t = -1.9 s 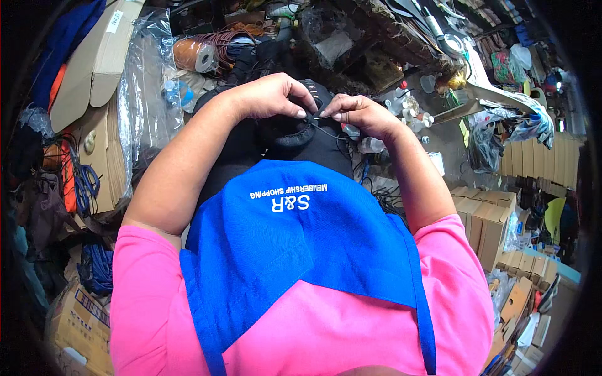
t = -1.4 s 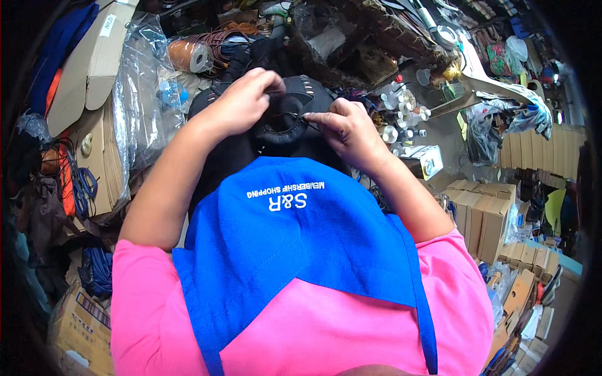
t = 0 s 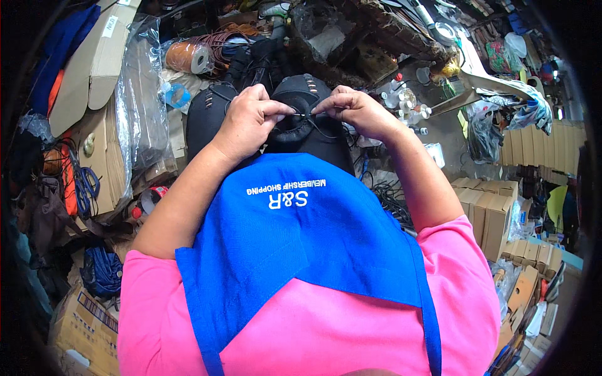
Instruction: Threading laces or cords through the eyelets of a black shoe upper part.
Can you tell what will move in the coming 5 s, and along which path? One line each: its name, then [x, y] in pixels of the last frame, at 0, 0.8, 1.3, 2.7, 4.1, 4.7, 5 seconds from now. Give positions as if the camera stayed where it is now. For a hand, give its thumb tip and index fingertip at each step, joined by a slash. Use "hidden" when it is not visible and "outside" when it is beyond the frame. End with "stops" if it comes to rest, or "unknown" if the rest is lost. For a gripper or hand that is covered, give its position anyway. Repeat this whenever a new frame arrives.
black lacing cord with needle tips: [305, 116] [307, 116] [305, 112] [326, 105] [277, 113] [290, 107] [312, 100]
left hand: [277, 117]/[289, 109] [285, 119]/[296, 112] [284, 122]/[290, 109] [293, 115]/[294, 110] [225, 138]/[222, 131] [238, 111]/[242, 87] [299, 104]/[299, 94]
right hand: [333, 116]/[316, 113] [329, 121]/[314, 114] [321, 122]/[311, 108] [354, 89]/[351, 90] [331, 120]/[329, 117] [367, 127]/[361, 118] [328, 100]/[323, 94]

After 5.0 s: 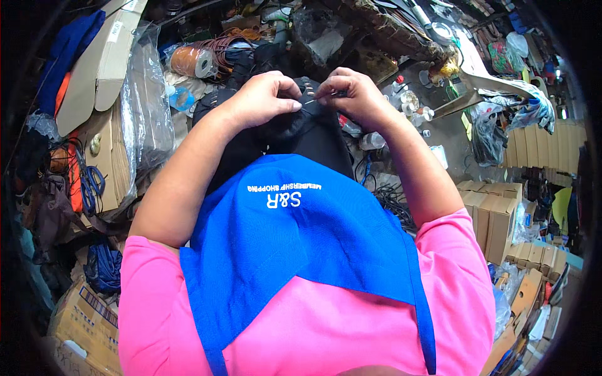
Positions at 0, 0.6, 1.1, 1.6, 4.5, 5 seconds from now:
black lacing cord with needle tips: [310, 102] [310, 108] [305, 113] [302, 113] [233, 174] [232, 180]
left hand: [298, 106]/[297, 97] [301, 108]/[304, 106] [296, 112]/[307, 108] [291, 120]/[308, 114] unknown
right hand: [325, 102]/[320, 96] [322, 109]/[318, 104] [318, 121]/[311, 111] [315, 120]/[312, 118] [286, 112]/[303, 111] [301, 119]/[318, 115]

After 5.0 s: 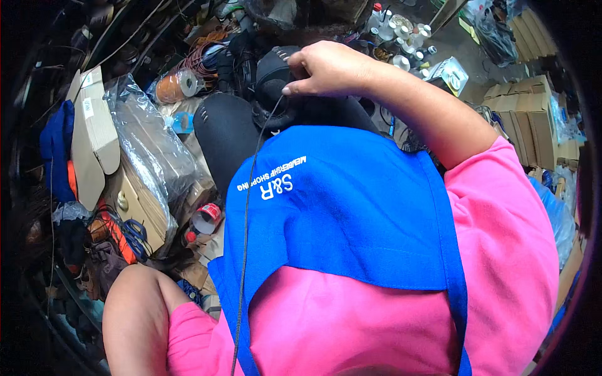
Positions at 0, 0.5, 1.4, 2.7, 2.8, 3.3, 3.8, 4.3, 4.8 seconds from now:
black lacing cord with needle tips: [252, 174] [249, 174] [300, 85] [299, 90] [298, 90] [298, 89] [299, 90] [306, 87] [298, 91]
right hand: [290, 87]/[306, 76] [323, 95]/[334, 85] [326, 81]/[313, 78] [322, 84]/[310, 80] [321, 86]/[308, 80] [321, 89]/[310, 82] [326, 88]/[311, 82] [320, 82]/[309, 81] [311, 91]/[305, 87]

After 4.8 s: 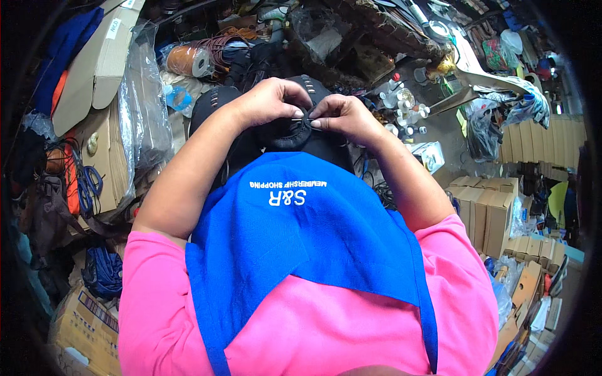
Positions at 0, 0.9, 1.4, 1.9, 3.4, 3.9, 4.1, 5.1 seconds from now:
left hand: [296, 113]/[307, 103] [276, 124]/[284, 118] [276, 125]/[286, 117] [277, 125]/[287, 117] [283, 136]/[291, 123] [288, 120]/[297, 114] [282, 125]/[291, 116] [287, 126]/[292, 115]
right hand: [316, 126]/[312, 120] [329, 126]/[315, 119] [328, 120]/[314, 117] [328, 120]/[315, 117] [323, 131]/[311, 121] [322, 128]/[311, 118] [323, 130]/[313, 117] [319, 127]/[310, 114]

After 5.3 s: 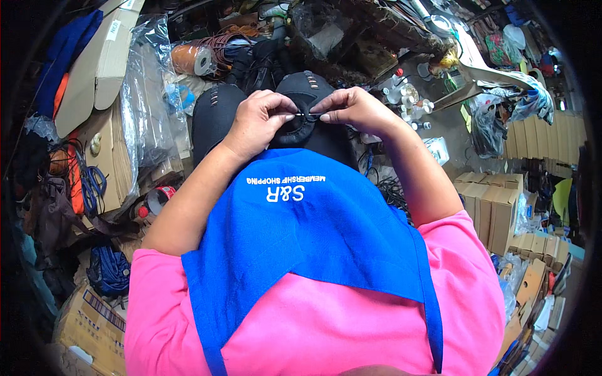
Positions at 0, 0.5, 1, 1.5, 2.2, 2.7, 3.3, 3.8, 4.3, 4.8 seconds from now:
black lacing cord with needle tips: [305, 115] [307, 114] [304, 111] [323, 110] [290, 117] [305, 122] [278, 109] [314, 103] [314, 111] [310, 114]
left hand: [287, 117]/[292, 109] [292, 121]/[295, 112] [281, 120]/[280, 115] [292, 117]/[293, 110] [233, 129]/[243, 122] [283, 121]/[291, 132] [88, 106]/[88, 90] [299, 106]/[297, 98] [301, 110]/[305, 107] [302, 114]/[310, 112]
right hand: [323, 122]/[313, 112] [318, 125]/[313, 113] [324, 113]/[327, 110] [348, 113]/[350, 114] [351, 113]/[342, 108] [310, 83]/[304, 95] [393, 134]/[387, 125] [328, 101]/[323, 95] [326, 113]/[322, 107] [328, 122]/[319, 114]

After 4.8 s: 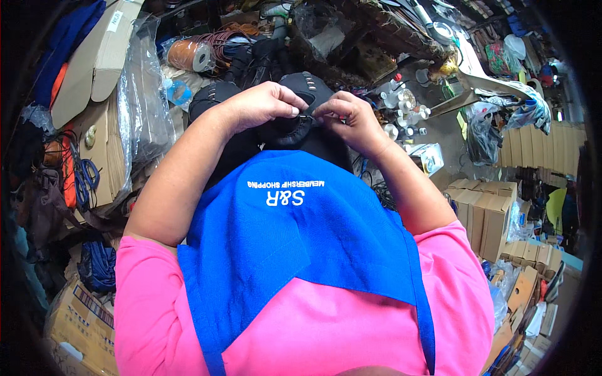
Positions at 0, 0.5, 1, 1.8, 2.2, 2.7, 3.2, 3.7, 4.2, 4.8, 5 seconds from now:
black lacing cord with needle tips: [308, 116] [302, 112] [303, 113] [284, 106] [285, 109] [284, 106] [213, 120] [210, 121] [312, 120] [309, 120] [306, 117]
left hand: [299, 115]/[307, 113] [292, 125]/[310, 118] [289, 110]/[284, 93] [213, 55]/[239, 72] [185, 84]/[191, 97] [267, 143]/[272, 122] [287, 147]/[286, 125] [283, 151]/[279, 132] [288, 97]/[294, 89] [289, 110]/[304, 107] [288, 111]/[304, 108]
right hand: [325, 124]/[317, 115] [323, 117]/[317, 116] [318, 116]/[310, 110] [368, 131]/[371, 133] [393, 126]/[382, 133] [301, 102]/[303, 84] [313, 108]/[323, 121] [304, 123]/[325, 127] [333, 129]/[332, 126] [324, 129]/[315, 119] [328, 125]/[319, 115]

